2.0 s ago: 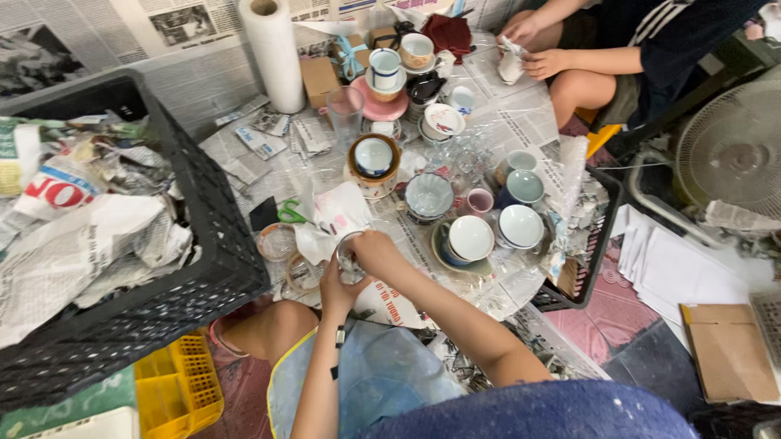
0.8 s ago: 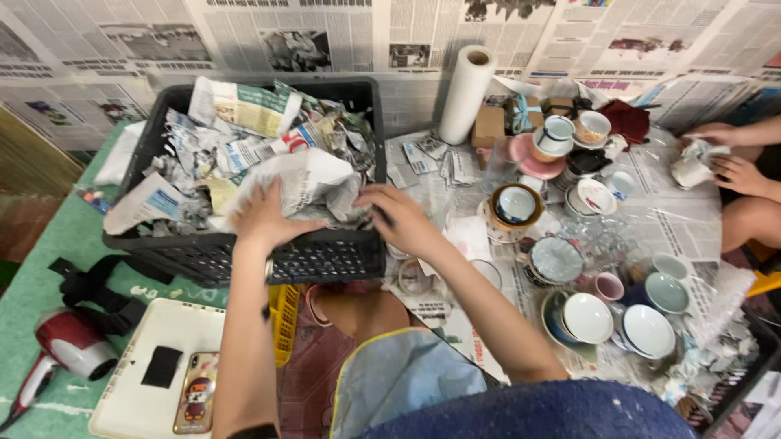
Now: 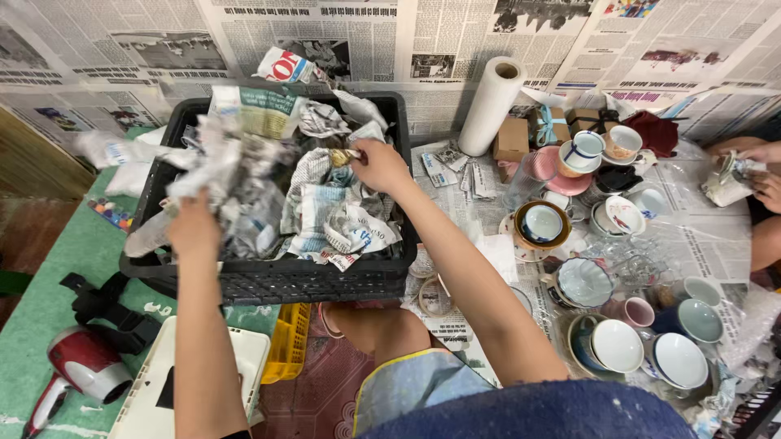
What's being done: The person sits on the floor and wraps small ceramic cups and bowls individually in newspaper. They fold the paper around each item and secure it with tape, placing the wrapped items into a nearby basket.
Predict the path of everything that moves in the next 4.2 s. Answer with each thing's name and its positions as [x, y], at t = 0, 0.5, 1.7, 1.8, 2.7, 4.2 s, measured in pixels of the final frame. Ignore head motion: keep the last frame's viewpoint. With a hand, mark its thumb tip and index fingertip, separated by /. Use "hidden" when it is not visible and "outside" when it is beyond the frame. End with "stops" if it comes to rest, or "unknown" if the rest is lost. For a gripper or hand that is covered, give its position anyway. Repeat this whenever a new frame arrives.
crumpled newspaper with light blue panel: [320, 216] [334, 219] [342, 217] [343, 208] hidden hidden
left hand: [206, 221]/[202, 188] [254, 235]/[230, 198] [325, 237]/[318, 210] [316, 234]/[304, 210] outside outside
right hand: [352, 163]/[353, 150] [373, 209]/[361, 211] [365, 228]/[360, 220] [366, 226]/[366, 216] outside outside

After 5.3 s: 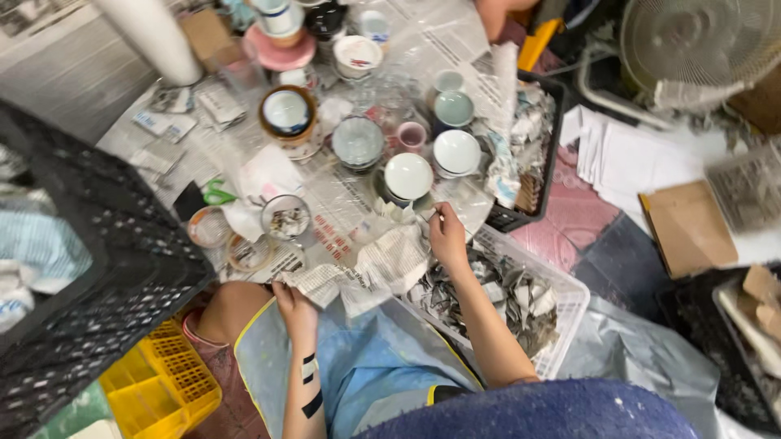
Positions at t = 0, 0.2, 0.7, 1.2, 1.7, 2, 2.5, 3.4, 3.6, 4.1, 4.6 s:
newspaper wrapping sheet with blue headline: [372, 262] [356, 264] [420, 273] [467, 263] [450, 276] [422, 278] [386, 282] [370, 275] [362, 284] [369, 281] [361, 275]
left hand: [293, 282]/[289, 269] [266, 293]/[271, 285] [433, 304]/[435, 259] [452, 241]/[444, 198] [436, 236]/[426, 227] [401, 236]/[393, 227] [379, 280]/[380, 266] [366, 283]/[357, 273] [347, 273]/[351, 295] [362, 299]/[355, 290] [346, 279]/[351, 284]
right hand: [435, 216]/[433, 210] [431, 216]/[430, 209] [436, 226]/[435, 220] [512, 240]/[511, 234] [539, 246]/[531, 251] [494, 284]/[483, 285] [497, 274]/[506, 276] [366, 266]/[359, 260] [363, 279]/[363, 247] [384, 238]/[387, 239] [358, 299]/[361, 273]

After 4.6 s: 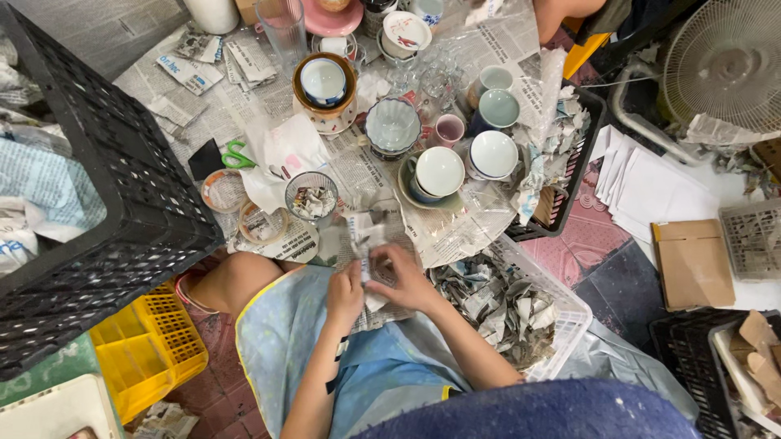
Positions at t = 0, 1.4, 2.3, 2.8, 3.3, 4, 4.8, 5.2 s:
clear drinking glass: [312, 200] [312, 200] [312, 200] [312, 200] [312, 200] [287, 207] [362, 226] [353, 215]
newspaper wrapping sheet with blue headline: [376, 262] [360, 266] [379, 266] [379, 257] [379, 260] [377, 255] [377, 263] [375, 268]
left hand: [359, 263]/[362, 269] [384, 304]/[381, 316] [375, 261]/[368, 251] [383, 288]/[356, 245] [370, 272]/[353, 244] [321, 213]/[281, 190] [383, 235]/[347, 207] [373, 225]/[331, 192]
right hand: [372, 285]/[378, 260] [379, 252]/[369, 239] [387, 276]/[373, 267] [396, 243]/[411, 211] [395, 246]/[393, 237] [358, 272]/[378, 224] [365, 273]/[389, 233] [365, 256]/[382, 211]

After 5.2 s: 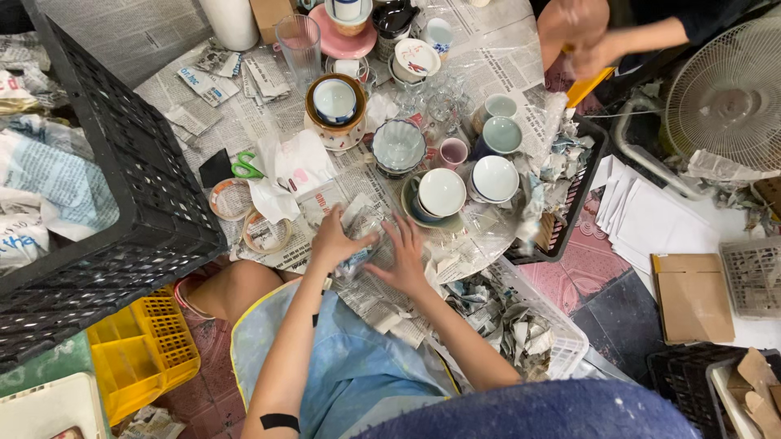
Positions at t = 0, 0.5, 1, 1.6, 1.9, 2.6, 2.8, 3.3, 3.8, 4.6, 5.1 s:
clear drinking glass: [358, 227] [370, 231] [373, 225] [365, 249] [357, 241] [358, 241] [356, 238] [356, 240] [356, 256] [359, 257] [366, 250]
newspaper wrapping sheet with blue headline: [376, 280] [377, 284] [369, 272] [362, 271] [360, 267] [361, 262] [361, 259] [364, 258] [360, 264] [364, 266] [369, 254]
left hand: [376, 237]/[337, 203] [374, 255]/[345, 223] [355, 236]/[353, 209] [368, 266]/[360, 234] [356, 244]/[345, 214] [361, 262]/[350, 225] [360, 260]/[349, 223] [360, 258]/[347, 222] [355, 270]/[341, 235] [364, 275]/[349, 245] [361, 272]/[341, 239]
right hand: [366, 267]/[386, 224] [370, 263]/[392, 220] [370, 241]/[385, 199] [368, 256]/[366, 223] [366, 259]/[365, 224] [374, 238]/[372, 233] [380, 237]/[366, 221] [378, 248]/[354, 218] [378, 261]/[353, 225] [372, 276]/[357, 243] [388, 263]/[396, 221]

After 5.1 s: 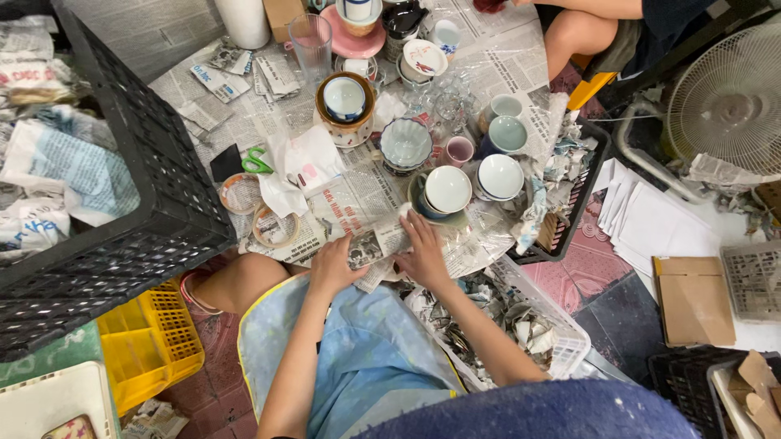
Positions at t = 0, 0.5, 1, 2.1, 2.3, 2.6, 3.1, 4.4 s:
clear drinking glass: [372, 245] [355, 225] [367, 229] [332, 221] [331, 227] [331, 226] [285, 236] [346, 247]
newspaper wrapping sheet with blue headline: [376, 249] [356, 222] [371, 227] [331, 220] [332, 231] [332, 230] [285, 236] [348, 256]
left hand: [367, 266]/[348, 233] [361, 254]/[333, 226] [378, 261]/[365, 235] [354, 252]/[345, 240] [337, 255]/[344, 243] [334, 258]/[338, 242] [289, 255]/[301, 244] [340, 263]/[352, 261]
right hand: [394, 258]/[403, 217] [388, 222]/[379, 212] [389, 230]/[394, 211] [369, 270]/[369, 234] [366, 244]/[370, 224] [346, 235]/[348, 217] [304, 279]/[310, 225] [367, 239]/[367, 232]

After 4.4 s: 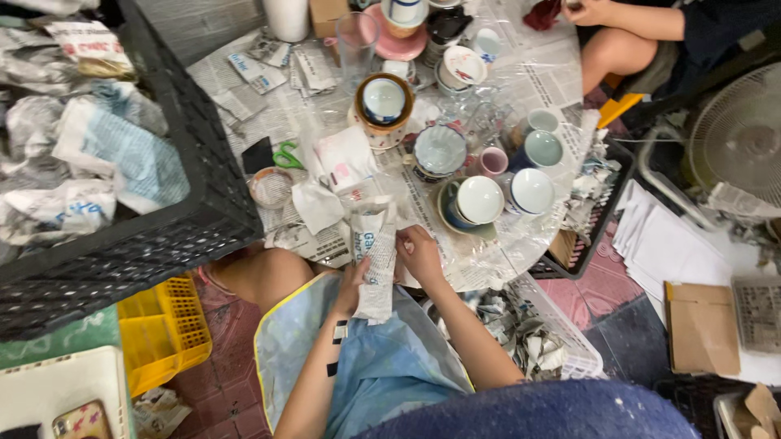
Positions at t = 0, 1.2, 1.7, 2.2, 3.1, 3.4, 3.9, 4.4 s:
clear drinking glass: [372, 248] [374, 269] [426, 292] [418, 294] [313, 253] [331, 250] [342, 231] [354, 228]
newspaper wrapping sheet with blue headline: [373, 256] [374, 278] [425, 296] [418, 296] [317, 261] [335, 257] [345, 237] [356, 234]
roll of clear tape: hidden [424, 272] hidden hidden [360, 258] stops
left hand: [366, 263]/[376, 261] [365, 284]/[387, 286] [420, 314]/[416, 289] [410, 317]/[402, 281] [306, 263]/[332, 256] [321, 259]/[346, 257] [347, 259]/[347, 255] [364, 255]/[355, 249]
right hand: [397, 241]/[398, 234] [430, 251]/[437, 248] [438, 270]/[436, 255] [426, 263]/[416, 253] [419, 212]/[415, 211] [379, 243]/[384, 224] [357, 254]/[370, 237] [358, 248]/[384, 238]

